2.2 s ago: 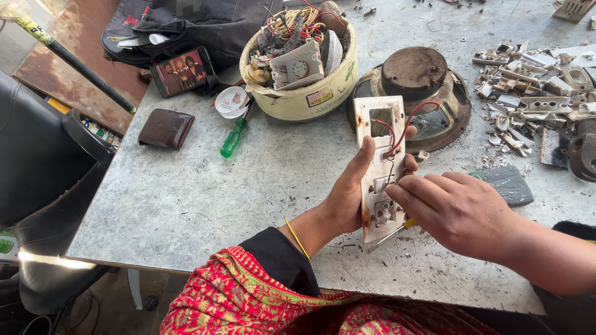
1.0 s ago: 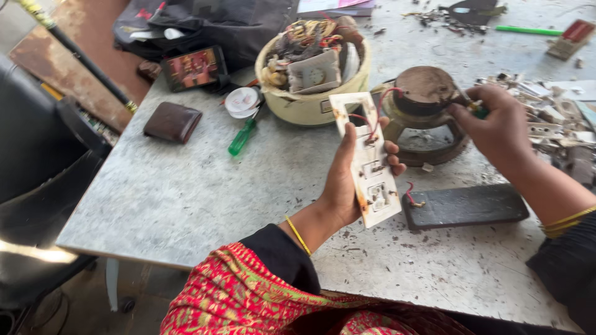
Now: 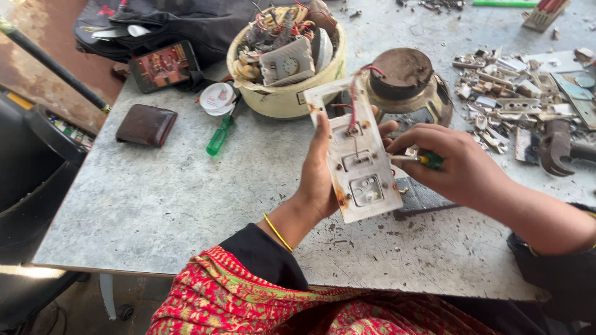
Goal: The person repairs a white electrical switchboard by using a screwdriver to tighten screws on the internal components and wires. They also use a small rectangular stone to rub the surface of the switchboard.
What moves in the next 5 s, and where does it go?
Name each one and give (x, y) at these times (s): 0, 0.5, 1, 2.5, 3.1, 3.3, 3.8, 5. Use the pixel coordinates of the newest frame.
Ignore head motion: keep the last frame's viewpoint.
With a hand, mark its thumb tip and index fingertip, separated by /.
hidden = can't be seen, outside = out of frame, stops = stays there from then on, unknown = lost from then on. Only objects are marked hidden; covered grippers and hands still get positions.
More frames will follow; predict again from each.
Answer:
white switchboard with red wires: (354, 149) (333, 141) (350, 154) (342, 161) stops
green screwdriver with yellow collar: (423, 159) (417, 171) (438, 150) (423, 147) (394, 159) (393, 159) (397, 158) (399, 148)
short red wire with brass terminal: (391, 183) (389, 177) (400, 167) (365, 132) (350, 126) (351, 126) (355, 129) (356, 130)
left hand: (315, 114)/(375, 111) (325, 112)/(343, 118) (358, 139)/(303, 91) (361, 139)/(369, 125) (338, 124)/(347, 115) (339, 124)/(348, 115) (346, 129)/(354, 121) (344, 128)/(352, 121)
right hand: (396, 169)/(393, 151) (396, 187)/(396, 170) (415, 168)/(404, 162) (411, 165)/(415, 137) (401, 165)/(381, 150) (403, 163)/(382, 150) (403, 171)/(389, 151) (405, 165)/(398, 143)

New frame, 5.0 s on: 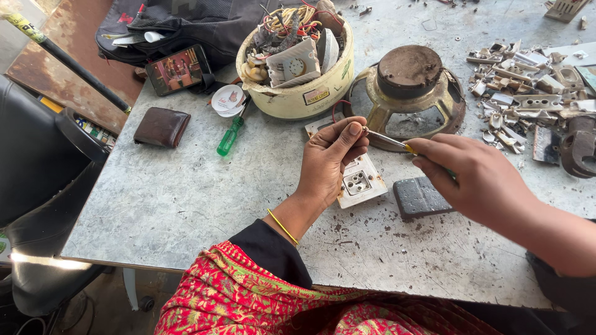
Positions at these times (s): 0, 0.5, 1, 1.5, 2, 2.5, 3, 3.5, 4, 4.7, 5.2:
green screwdriver with yellow collar: (410, 148) (417, 146) (416, 147) (415, 147) (408, 156) (410, 148) (427, 142) (432, 160) (430, 171) (423, 174) (434, 166)
short red wire with brass terminal: (365, 130) (366, 130) (364, 130) (363, 129) (361, 131) (363, 130) (373, 132) (404, 153) stops
left hand: (354, 129)/(362, 122) (355, 129)/(363, 122) (353, 128)/(361, 121) (353, 129)/(361, 121) (350, 127)/(359, 120) (352, 129)/(359, 121) (361, 131)/(370, 123) (390, 152)/(404, 143) stops
right hand: (416, 165)/(409, 143) (427, 156)/(419, 135) (427, 162)/(422, 136) (418, 164)/(417, 145) (417, 158)/(405, 160) (415, 163)/(408, 145) (427, 154)/(432, 138) (420, 168)/(420, 150) (417, 175)/(418, 147) (414, 169)/(412, 151) (422, 168)/(420, 152)

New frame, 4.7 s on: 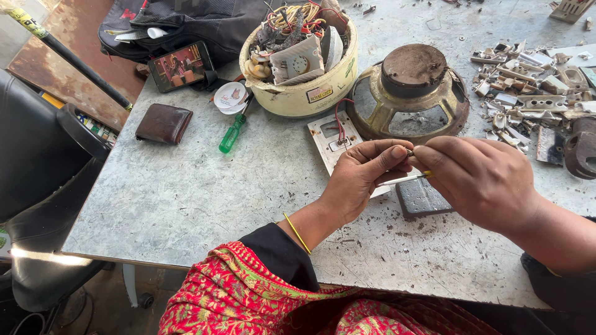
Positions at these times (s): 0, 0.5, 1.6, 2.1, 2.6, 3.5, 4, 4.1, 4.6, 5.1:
green screwdriver with yellow collar: (426, 174) (438, 166) (432, 176) (424, 178) (426, 161) (439, 78) (428, 102) (427, 104) (426, 108) (422, 130)
short red wire with brass terminal: (409, 154) (409, 151) (406, 154) (403, 150) (395, 141) (372, 125) (380, 128) stops
left hand: (395, 149)/(408, 146) (395, 147)/(407, 145) (393, 148)/(405, 145) (389, 146)/(400, 142) (379, 138)/(390, 134) (361, 127)/(373, 122) (368, 126)/(380, 120) (369, 126)/(380, 120) (370, 127)/(382, 123) (368, 126)/(378, 119)
right hand: (418, 169)/(416, 151) (426, 168)/(423, 152) (417, 171)/(418, 152) (408, 167)/(412, 150) (416, 157)/(407, 140) (420, 84)/(428, 72) (420, 97)/(421, 88) (421, 102)/(421, 90) (420, 101)/(422, 87) (391, 142)/(403, 122)

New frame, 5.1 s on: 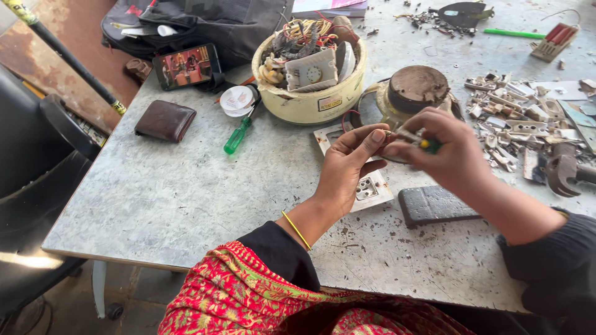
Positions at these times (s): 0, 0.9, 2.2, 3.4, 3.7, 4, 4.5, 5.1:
green screwdriver with yellow collar: (424, 143) (431, 144) (424, 174) (367, 37) (364, 48) (397, 72) (510, 165) (457, 183)
short red wire with brass terminal: (387, 138) (397, 142) (398, 152) hidden hidden hidden hidden hidden
left hand: (376, 135)/(385, 130) (392, 151)/(395, 137) (394, 162)/(396, 144) (363, 141)/(371, 131) (348, 131)/(354, 120) (345, 129)/(349, 118) (325, 45)/(316, 33) (328, 148)/(300, 139)
right hand: (395, 153)/(406, 135) (409, 151)/(402, 150) (415, 172)/(407, 152) (362, 40)/(361, 30) (346, 54)/(348, 48) (377, 79)/(376, 71) (483, 162)/(474, 148) (445, 189)/(435, 170)

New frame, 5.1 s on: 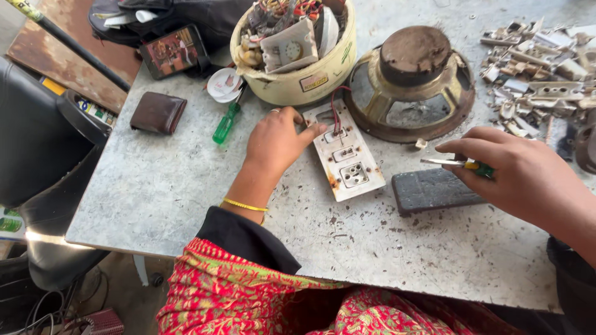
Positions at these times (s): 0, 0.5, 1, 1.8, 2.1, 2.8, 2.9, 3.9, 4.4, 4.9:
white switchboard with red wires: (344, 151) (339, 151) (344, 139) (338, 129) (325, 139) (360, 166) (360, 166) (347, 149) (333, 140) (328, 131)
green screwdriver with yellow collar: (470, 165) (479, 143) (489, 136) (487, 138) (466, 148) (476, 143) (476, 144) hidden hidden (508, 157)
rusty round speaker frame: (412, 84) (412, 84) (412, 84) (412, 84) (412, 84) (412, 84) (412, 84) (412, 84) (418, 86) (429, 50)
left hand: (326, 130)/(297, 121) (323, 125)/(314, 106) (327, 114)/(329, 99) (311, 99)/(323, 91) (311, 95)/(325, 96) (361, 145)/(369, 125) (361, 148)/(372, 124) (336, 113)/(345, 109) (324, 102)/(337, 99) (315, 99)/(327, 92)
right hand: (455, 172)/(446, 150) (468, 155)/(473, 134) (483, 146)/(488, 132) (483, 144)/(484, 134) (463, 159)/(455, 146) (480, 148)/(471, 139) (480, 148)/(470, 140) (467, 146)/(462, 125) (436, 131)/(434, 124) (468, 78)/(460, 67)

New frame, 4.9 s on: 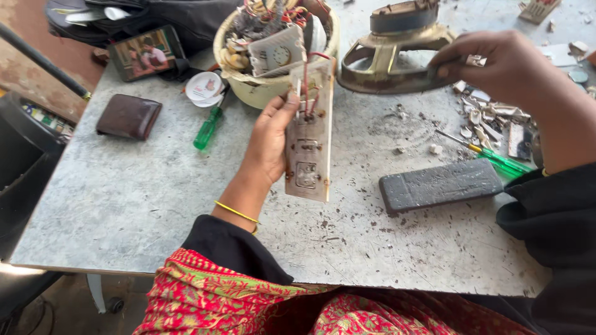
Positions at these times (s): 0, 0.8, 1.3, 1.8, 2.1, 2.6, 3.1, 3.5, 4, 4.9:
white switchboard with red wires: (310, 129) (343, 150) (391, 176) (399, 185) (401, 180) (404, 180) (412, 172) (403, 177) (400, 175) (399, 181)
green screwdriver with yellow collar: (476, 149) (479, 137) (595, 96) outside outside stops
rusty round speaker frame: (400, 50) (387, 74) stops
left hand: (293, 98)/(305, 91) (338, 134)/(341, 119) (402, 146)/(405, 127) (402, 168)/(389, 160) (406, 168)/(402, 157) (410, 174)/(413, 153) (425, 181)/(426, 160) (416, 181)/(425, 159) (413, 178)/(420, 162) (412, 191)/(418, 169)
right hand: (437, 77)/(429, 66) (489, 159)/(482, 137) (578, 120)/(576, 94) unknown

